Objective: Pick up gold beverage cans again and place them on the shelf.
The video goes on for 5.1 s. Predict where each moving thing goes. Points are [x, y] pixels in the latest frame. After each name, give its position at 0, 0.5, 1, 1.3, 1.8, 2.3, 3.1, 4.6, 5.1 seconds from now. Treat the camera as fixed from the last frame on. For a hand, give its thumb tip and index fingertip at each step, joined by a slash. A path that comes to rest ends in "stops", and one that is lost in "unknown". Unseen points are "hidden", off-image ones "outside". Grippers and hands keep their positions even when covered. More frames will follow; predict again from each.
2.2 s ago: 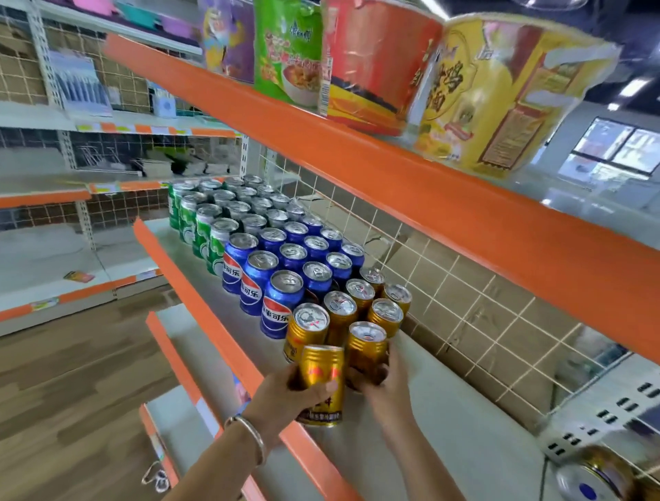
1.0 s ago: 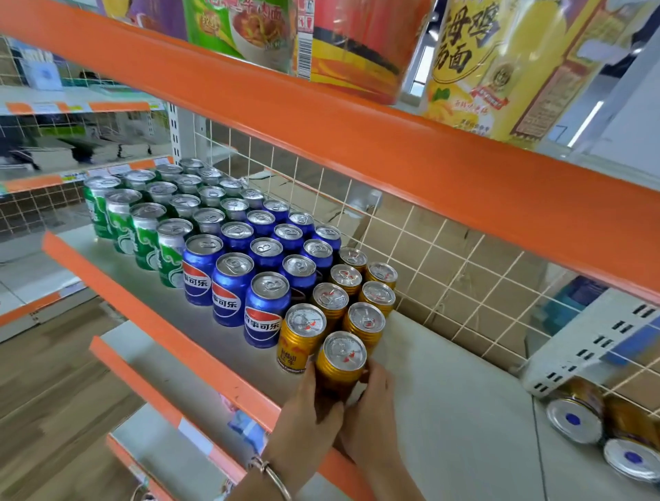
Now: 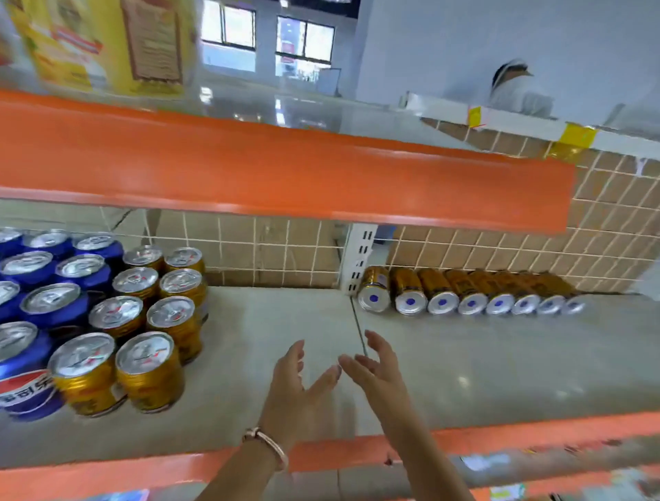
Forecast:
gold beverage can: [565, 295] [565, 295] [565, 295] [565, 295] [565, 295] [566, 296] [608, 324] outside [401, 437]
gold beverage can: [541, 294] [541, 294] [541, 294] [541, 294] [541, 294] [550, 295] [571, 335] outside [360, 490]
left hand: [338, 364]/[307, 335] [574, 387]/[501, 347] [632, 373]/[572, 340] [599, 334]/[574, 312] [583, 309]/[564, 281] [580, 312]/[556, 279] [603, 330]/[568, 326] outside outside/[353, 461]
right hand: [339, 355]/[362, 327] [601, 398]/[598, 364] [650, 380]/[638, 358] [610, 338]/[611, 326] [590, 299]/[589, 305] [568, 305]/[580, 302] [610, 324]/[598, 327] outside [396, 450]/[398, 458]

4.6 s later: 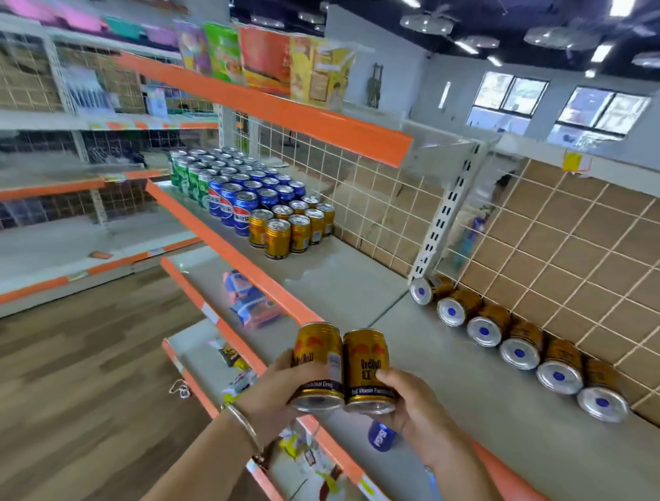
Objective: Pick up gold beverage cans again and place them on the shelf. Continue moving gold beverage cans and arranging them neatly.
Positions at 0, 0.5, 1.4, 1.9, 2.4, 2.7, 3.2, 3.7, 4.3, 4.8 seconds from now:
gold beverage can: [367, 372] [335, 308] [335, 244] [340, 232] stops
gold beverage can: [318, 367] [299, 305] [302, 259] [305, 265] [305, 261] [310, 253] [330, 238] stops
left hand: [333, 379]/[330, 358] [311, 310]/[306, 298] [304, 271]/[295, 243] [304, 274]/[296, 249] [304, 270]/[298, 245] [313, 260]/[309, 245] [306, 270]/[306, 253] [325, 268]/[325, 257] [412, 311]/[410, 299] [514, 408]/[495, 386]
right hand: [364, 389]/[357, 382] [330, 316]/[328, 319] [323, 256]/[336, 245] [329, 239]/[344, 235] [334, 244]/[343, 234] [300, 255]/[306, 251] [315, 238]/[336, 235] [328, 244]/[356, 238] [422, 313]/[463, 322] [532, 422]/[567, 434]

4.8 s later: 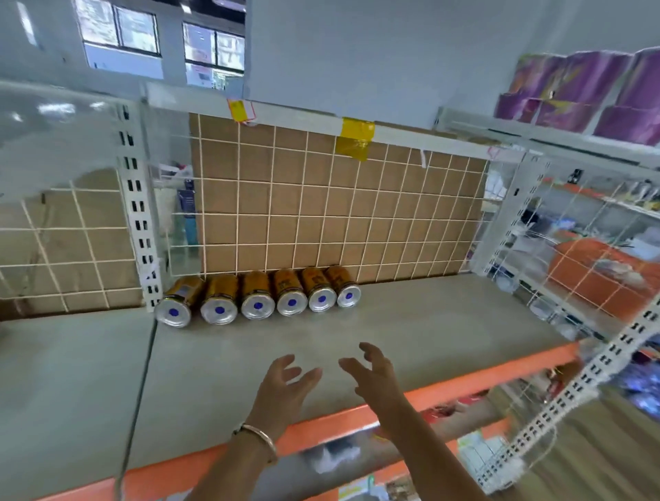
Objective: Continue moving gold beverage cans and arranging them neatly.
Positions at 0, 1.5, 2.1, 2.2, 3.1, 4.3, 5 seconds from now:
gold beverage can: [343, 286] [361, 303] [365, 309] [361, 309] [207, 420] outside outside
gold beverage can: [318, 289] [339, 314] [329, 325] [325, 326] [142, 484] outside outside
left hand: [327, 370]/[300, 357] [359, 318]/[344, 295] [363, 317]/[322, 319] [361, 322]/[318, 319] [198, 465]/[165, 451] outside outside
right hand: [337, 360]/[354, 344] [358, 313]/[366, 303] [363, 311]/[355, 320] [360, 312]/[351, 320] [216, 452]/[196, 437] outside outside

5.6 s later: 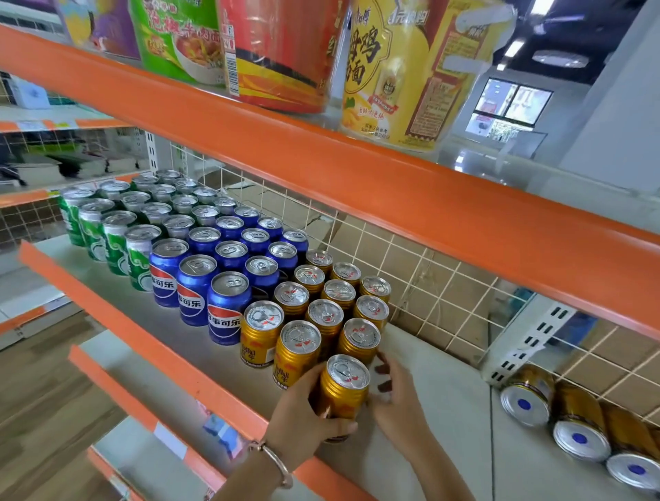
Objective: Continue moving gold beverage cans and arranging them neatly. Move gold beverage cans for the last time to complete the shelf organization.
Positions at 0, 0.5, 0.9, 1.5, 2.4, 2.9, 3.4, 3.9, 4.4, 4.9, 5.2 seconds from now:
gold beverage can: [341, 394] [338, 381] stops
gold beverage can: outside outside outside outside outside outside outside [628, 500] [449, 408] [422, 397] [424, 374]
gold beverage can: [632, 446] [632, 446] [632, 446] [632, 446] [638, 442] outside outside [562, 479] [420, 419] [405, 433] [408, 435]
left hand: [359, 428]/[340, 362] [336, 407]/[322, 400] [349, 441]/[337, 440] [516, 473]/[499, 440] outside/[651, 430] outside outside outside/[563, 467] [449, 478]/[408, 389] [417, 484]/[407, 408] [415, 487]/[411, 403]
right hand: [364, 395]/[374, 352] [332, 408]/[348, 373] [326, 407]/[358, 362] [497, 463]/[551, 444] outside outside outside outside [448, 417]/[455, 397] [433, 408]/[440, 401] [423, 381]/[426, 385]

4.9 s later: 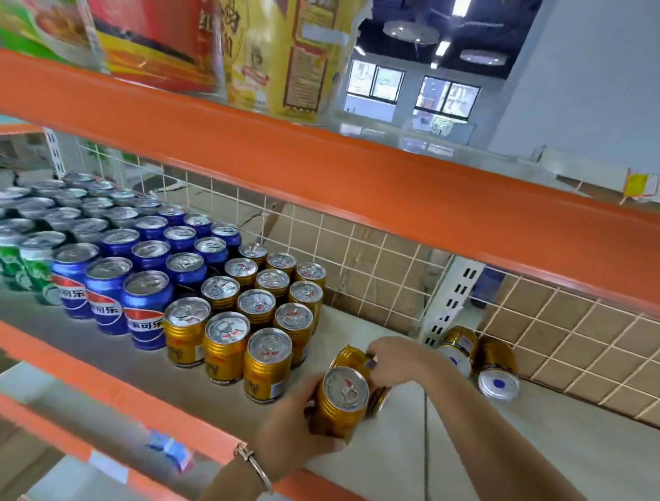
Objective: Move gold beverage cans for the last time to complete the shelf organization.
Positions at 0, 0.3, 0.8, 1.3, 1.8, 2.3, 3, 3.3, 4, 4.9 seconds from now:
gold beverage can: [358, 370] [359, 349] [350, 307] [338, 298] [341, 289] stops
gold beverage can: [339, 405] [339, 405] [338, 405] [343, 393] [343, 373] [340, 323] [340, 317] stops
gold beverage can: [497, 370] [497, 370] [497, 370] [497, 370] [497, 370] [497, 370] [494, 363] [496, 367] [526, 401] [518, 400]
gold beverage can: [457, 350] [457, 350] [457, 350] [457, 350] [457, 350] [457, 350] [457, 350] [457, 350] [458, 350] [472, 396]
left hand: [349, 450]/[339, 381] [346, 452]/[341, 375] [343, 449]/[341, 377] [350, 433]/[340, 364] [351, 402]/[319, 346] [331, 404]/[317, 358] [326, 398]/[321, 367] [331, 400]/[330, 375] [476, 386]/[463, 347] [520, 433]/[469, 379]
right hand: [367, 378]/[374, 371] [356, 354]/[362, 358] [346, 326]/[364, 296] [330, 333]/[340, 291] [353, 403]/[338, 356] [330, 340]/[344, 308] [481, 343]/[510, 340] [471, 362]/[488, 375] [534, 420]/[549, 413] [514, 400]/[513, 389]

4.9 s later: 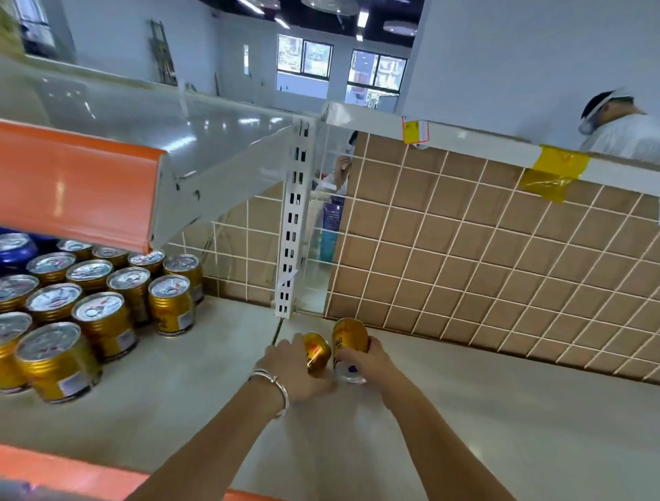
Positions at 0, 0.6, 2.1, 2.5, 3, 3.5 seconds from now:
gold beverage can: [351, 349] [248, 356] [108, 335] [70, 328] stops
gold beverage can: [315, 353] [211, 384] [83, 416] [93, 406] [118, 374] [125, 369]
left hand: [334, 378]/[303, 338] [229, 387]/[228, 390] [65, 476]/[71, 399] [83, 455]/[74, 385] [76, 459]/[84, 378] [50, 471]/[82, 420]
right hand: [333, 350]/[356, 340] [247, 372]/[252, 360] [92, 351]/[159, 295] [107, 375]/[126, 361] [94, 404]/[123, 354] [85, 398]/[153, 349]

